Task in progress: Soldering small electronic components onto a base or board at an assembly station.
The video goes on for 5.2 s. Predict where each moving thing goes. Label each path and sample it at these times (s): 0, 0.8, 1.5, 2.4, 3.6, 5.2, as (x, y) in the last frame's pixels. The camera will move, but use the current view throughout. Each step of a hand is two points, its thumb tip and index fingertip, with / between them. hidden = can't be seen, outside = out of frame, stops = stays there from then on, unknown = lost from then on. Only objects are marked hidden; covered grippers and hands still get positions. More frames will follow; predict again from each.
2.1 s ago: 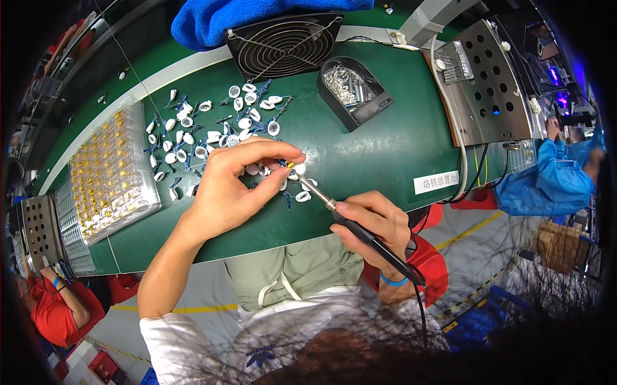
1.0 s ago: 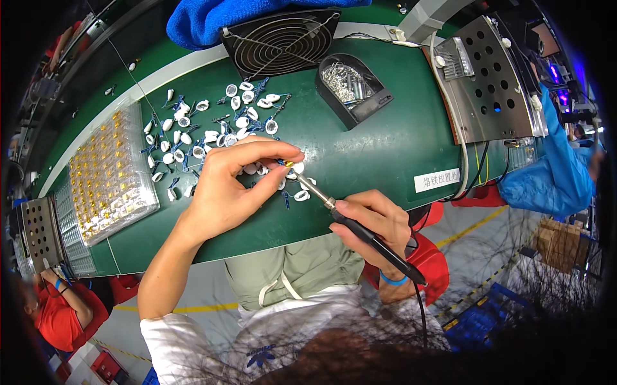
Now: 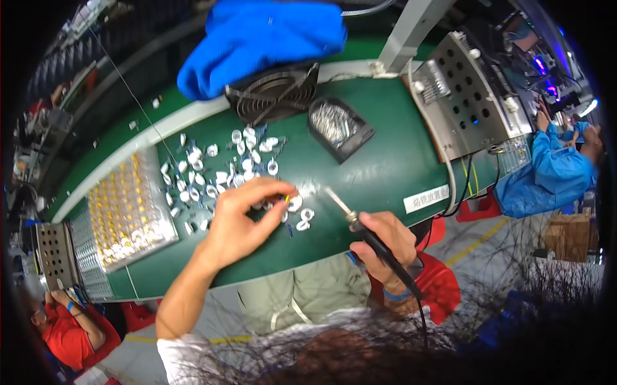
black-handled soldering iron: (369, 237) (379, 191) (392, 200) (411, 201) (383, 205) (348, 250)
white earbud shell with blue board: hidden hidden hidden (167, 108) (154, 194) hidden
left hand: (280, 205)/(290, 191) (156, 99)/(162, 86) (201, 90)/(206, 80) (178, 113)/(173, 107) (159, 190)/(156, 176) (275, 227)/(276, 223)
right hand: (348, 241)/(362, 211) (360, 207)/(371, 179) (363, 213)/(366, 200) (391, 204)/(394, 193) (363, 201)/(369, 180) (329, 251)/(335, 233)

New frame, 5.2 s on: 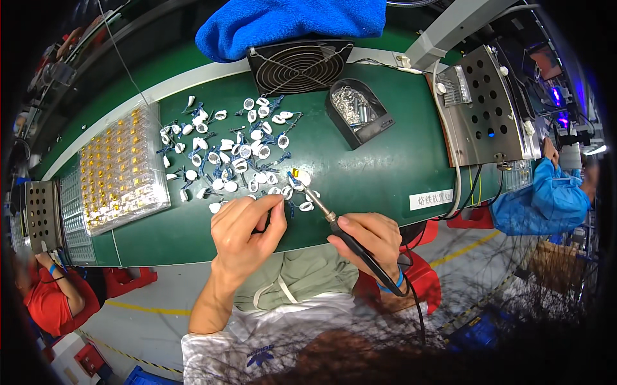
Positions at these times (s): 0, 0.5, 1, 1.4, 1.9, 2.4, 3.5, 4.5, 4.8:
black-handled soldering iron: (348, 239) (348, 239) (359, 232) (355, 238) (350, 239) (349, 239) (378, 186) (358, 193) (364, 201)
white earbud shell with blue board and gold battery: (299, 178) (299, 178) (299, 178) (301, 181) (302, 181) (303, 181) (303, 183) (160, 37) (160, 37)
left hand: (276, 204)/(279, 200) (274, 201)/(277, 198) (281, 180)/(284, 163) (289, 181)/(293, 168) (287, 185)/(298, 172) (289, 185)/(299, 171) (280, 188)/(292, 177) (120, 98)/(120, 97) (118, 102)/(121, 101)
right hand: (328, 237)/(339, 220) (328, 237)/(338, 220) (333, 238)/(352, 212) (331, 240)/(347, 217) (326, 242)/(342, 218) (326, 242)/(340, 218) (363, 180)/(376, 151) (334, 198)/(346, 173) (343, 201)/(356, 177)

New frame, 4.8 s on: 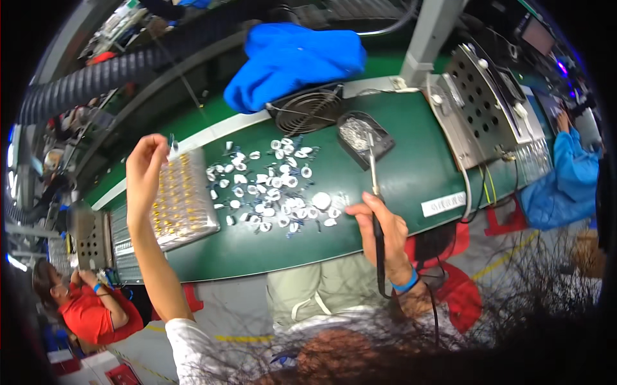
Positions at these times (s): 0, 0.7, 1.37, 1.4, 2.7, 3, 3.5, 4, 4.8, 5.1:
black-handled soldering iron: (377, 212) (353, 213) (366, 212) (366, 212) (370, 246) (367, 246) (367, 246) (373, 245) (367, 247) (367, 247)
white earbud shell with blue board: (173, 150) (323, 196) (326, 197) (325, 197) (325, 201) stops
small gold button battery: hidden hidden (172, 223) (172, 222) (322, 198) stops
left hand: (167, 148)/(169, 146) (315, 197)/(319, 189) (172, 228)/(169, 221) (171, 227)/(169, 220) (314, 203)/(316, 198) stops
right hand: (360, 214)/(365, 192) (342, 220)/(331, 208) (344, 218)/(344, 205) (344, 218)/(345, 205) (354, 244)/(365, 227) (352, 245)/(361, 227) (352, 246)/(361, 228) (357, 247)/(368, 228) (352, 247)/(360, 228) (352, 248)/(360, 228)

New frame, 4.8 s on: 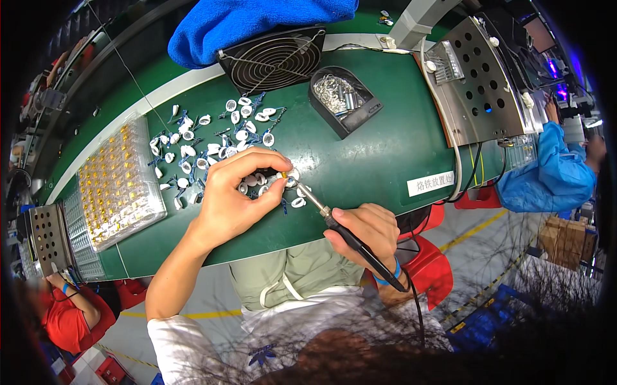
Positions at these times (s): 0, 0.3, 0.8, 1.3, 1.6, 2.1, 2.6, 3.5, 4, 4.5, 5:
black-handled soldering iron: (343, 232) (343, 232) (343, 232) (344, 232) (344, 232) (347, 232) (377, 173) (355, 184) (354, 189) (332, 203) (327, 191)
white earbud shell with blue board: (291, 179) (291, 179) (291, 178) (291, 178) (291, 178) (292, 178) (276, 189) (123, 53) stops
white earbud shell with blue board: hidden hidden hidden hidden hidden hidden hidden (133, 86) (197, 152) (285, 179) (288, 175)
left hand: (278, 182)/(284, 167) (278, 182)/(284, 168) (278, 183)/(285, 168) (278, 182)/(286, 169) (278, 182)/(286, 169) (278, 181)/(287, 168) (275, 185)/(280, 174) (130, 88)/(130, 85) (192, 158)/(185, 152) (271, 185)/(275, 178) (113, 182)/(111, 171)
right hand: (324, 231)/(336, 209) (324, 232)/(336, 210) (324, 232)/(336, 209) (325, 232)/(337, 210) (325, 233)/(335, 210) (327, 234)/(338, 211) (351, 175)/(364, 145) (330, 189)/(341, 165) (328, 194)/(331, 171) (300, 206)/(308, 189) (304, 199)/(301, 183)

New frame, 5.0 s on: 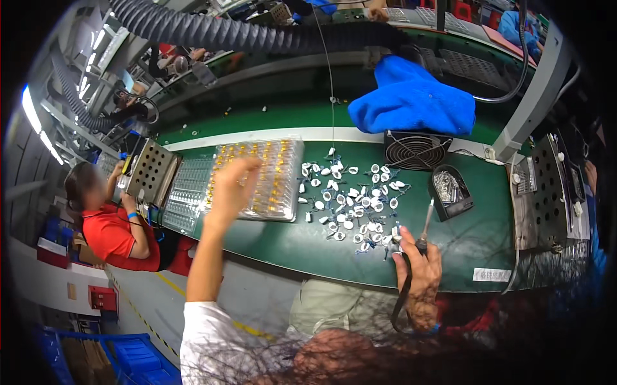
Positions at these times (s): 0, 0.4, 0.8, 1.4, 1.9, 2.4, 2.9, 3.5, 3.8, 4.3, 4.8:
black-handled soldering iron: (417, 255) (422, 253) (419, 254) (440, 280) (422, 288) stops
small gold button battery: hidden hidden (225, 149) (384, 198) (394, 228) (395, 231) (396, 232) (396, 232) (396, 232) hidden hidden
left hand: (258, 173)/(262, 164) (229, 164)/(232, 156) (224, 157)/(224, 149) (376, 203)/(383, 193) (386, 229)/(393, 222) (386, 231)/(393, 225) (387, 232)/(394, 226) (387, 232)/(394, 226) (386, 231)/(395, 226) (387, 231)/(399, 226) (388, 233)/(400, 227)
right hand: (398, 256)/(403, 242) (398, 256)/(408, 240) (396, 254)/(408, 239) (423, 281)/(439, 256) (410, 283)/(427, 270) (408, 283)/(423, 271) (407, 282)/(420, 270) (405, 282)/(419, 270) (408, 285)/(425, 271) (405, 283)/(420, 271) (404, 283)/(419, 271)

